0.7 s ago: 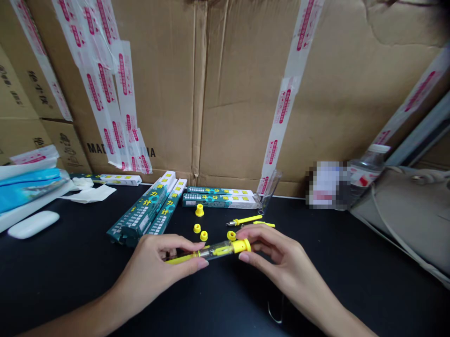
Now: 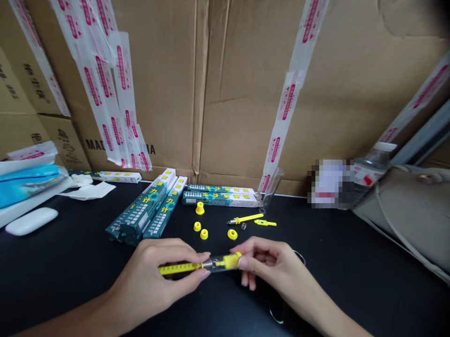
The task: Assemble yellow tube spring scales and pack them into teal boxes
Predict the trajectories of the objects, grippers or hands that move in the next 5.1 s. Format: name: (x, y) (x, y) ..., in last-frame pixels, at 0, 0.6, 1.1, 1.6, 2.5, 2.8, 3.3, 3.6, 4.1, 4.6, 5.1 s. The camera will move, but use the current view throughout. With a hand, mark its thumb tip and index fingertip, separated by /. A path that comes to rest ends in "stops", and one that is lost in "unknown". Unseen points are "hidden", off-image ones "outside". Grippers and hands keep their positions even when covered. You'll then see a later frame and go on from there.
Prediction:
clear tube spring scale with yellow rod: (197, 267) (202, 258) (193, 241) (196, 249) (196, 253) (206, 278) (206, 278) (204, 274) (197, 261) (196, 255) (204, 254)
large yellow flanged cap: (233, 260) (235, 250) (226, 222) (232, 232) (231, 235) (241, 251) (241, 251) (235, 258) (235, 241) (235, 234) (240, 234)
small yellow adjusting nut: (204, 234) (204, 234) (213, 241) (222, 249) (246, 233) (244, 234) (250, 232) (242, 244) (246, 235) (248, 230) (254, 227)
left hand: (208, 269)/(208, 265) (210, 258)/(211, 250) (199, 233)/(199, 241) (202, 240)/(202, 246) (183, 228)/(207, 233) (187, 216)/(204, 246) (206, 297)/(214, 269) (208, 308)/(220, 266) (170, 212)/(195, 243) (171, 219)/(203, 236) (203, 251)/(211, 238)
right hand: (232, 257)/(231, 257) (235, 254)/(233, 244) (244, 233)/(236, 228) (225, 252)/(222, 255) (246, 233)/(241, 223) (245, 233)/(239, 226) (249, 231)/(246, 234) (240, 237)/(236, 244) (244, 233)/(237, 228) (250, 228)/(242, 222) (258, 226)/(246, 218)

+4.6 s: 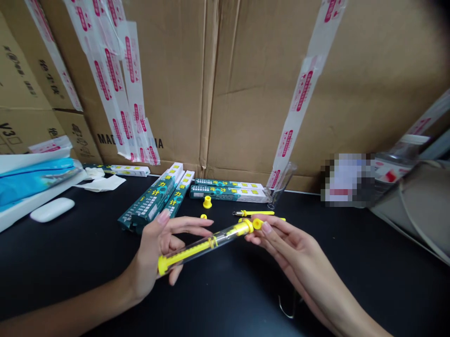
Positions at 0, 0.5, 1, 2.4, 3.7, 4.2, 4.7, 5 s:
clear tube spring scale with yellow rod: (205, 246) (213, 246) (212, 250) stops
left hand: (180, 211)/(212, 228) (212, 243)/(219, 231) (204, 238)/(216, 238) (205, 238)/(220, 239) (209, 245)/(220, 240) (206, 244)/(221, 238) unknown
right hand: (260, 222)/(251, 217) (268, 220)/(256, 212) (266, 222)/(255, 213) (262, 231)/(254, 219) (257, 227)/(250, 220) (256, 229)/(247, 220) (256, 228)/(254, 226) (256, 230)/(249, 215)

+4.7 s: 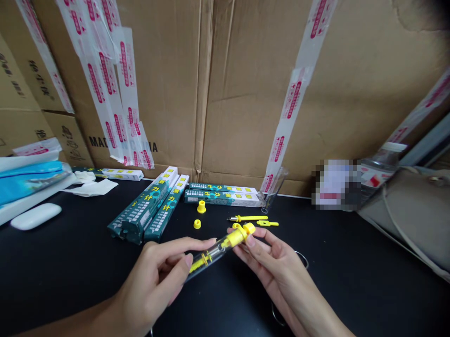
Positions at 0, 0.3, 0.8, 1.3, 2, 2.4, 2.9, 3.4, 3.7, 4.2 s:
right hand: (249, 234)/(247, 232) (248, 236)/(242, 220) (247, 235)/(242, 219) (247, 237)/(245, 221) (246, 235)/(243, 221) (248, 235)/(247, 229) (250, 234)/(252, 239) (251, 233)/(255, 243) (248, 235)/(244, 218) (253, 236)/(255, 240)

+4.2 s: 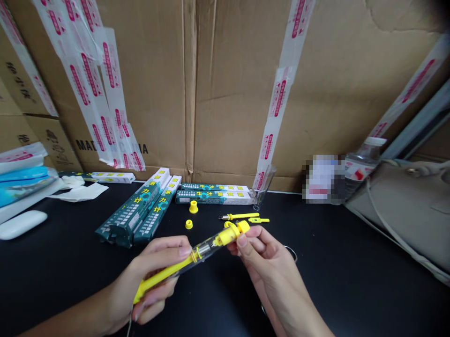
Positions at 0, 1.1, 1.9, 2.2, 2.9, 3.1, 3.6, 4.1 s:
right hand: (238, 234)/(242, 237) (238, 235)/(240, 230) (237, 234)/(240, 239) (235, 234)/(235, 219) (236, 235)/(240, 238) (236, 234)/(234, 218) (235, 235)/(235, 219) (236, 232)/(237, 220)

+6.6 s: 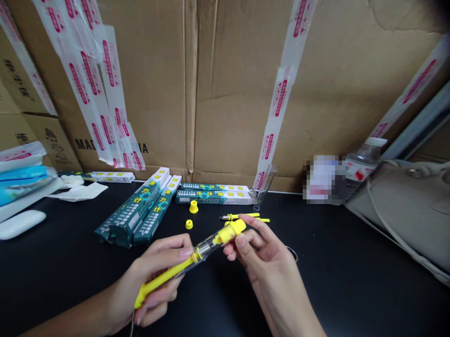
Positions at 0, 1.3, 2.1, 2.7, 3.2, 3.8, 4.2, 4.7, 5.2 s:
right hand: (236, 232)/(238, 220) (236, 233)/(237, 222) (235, 233)/(234, 224) (236, 232)/(242, 237) (236, 232)/(242, 239) (237, 233)/(238, 237) (236, 233)/(233, 225) (235, 231)/(231, 222) (235, 230)/(231, 221)

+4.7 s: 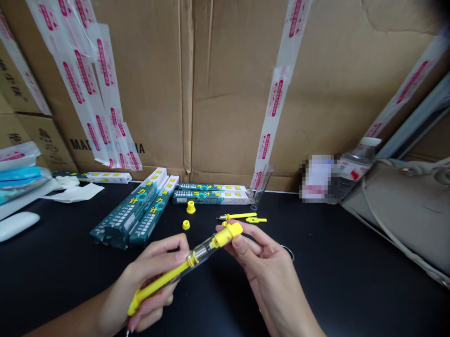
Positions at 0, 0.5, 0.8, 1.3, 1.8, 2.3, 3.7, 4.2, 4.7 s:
clear tube spring scale with yellow rod: (183, 267) (183, 267) (183, 267) (183, 266) (184, 268) (177, 289) (176, 259) (173, 262) (172, 264)
large yellow flanged cap: (224, 236) (224, 236) (224, 236) (224, 236) (226, 234) (213, 250) (216, 249) (211, 248) (210, 251)
small yellow adjusting nut: (237, 228) (236, 228) (236, 228) (237, 228) (238, 227) (223, 241) (226, 249) (221, 245) (216, 251)
bent metal wire handle: (288, 252) (288, 252) (288, 252) (288, 252) hidden hidden (275, 249) (232, 254) (224, 259)
left hand: (188, 246)/(179, 270) (188, 246)/(179, 271) (187, 247)/(178, 271) (188, 247)/(179, 270) (187, 248)/(187, 270) (203, 264)/(209, 284) (216, 258)/(212, 249) (209, 253)/(209, 247) (205, 252)/(203, 266)
right hand: (231, 231)/(228, 223) (231, 231)/(227, 222) (232, 233)/(230, 225) (233, 232)/(235, 236) (235, 231)/(233, 215) (220, 252)/(220, 231) (264, 242)/(264, 247) (230, 243)/(220, 244) (223, 251)/(214, 246)

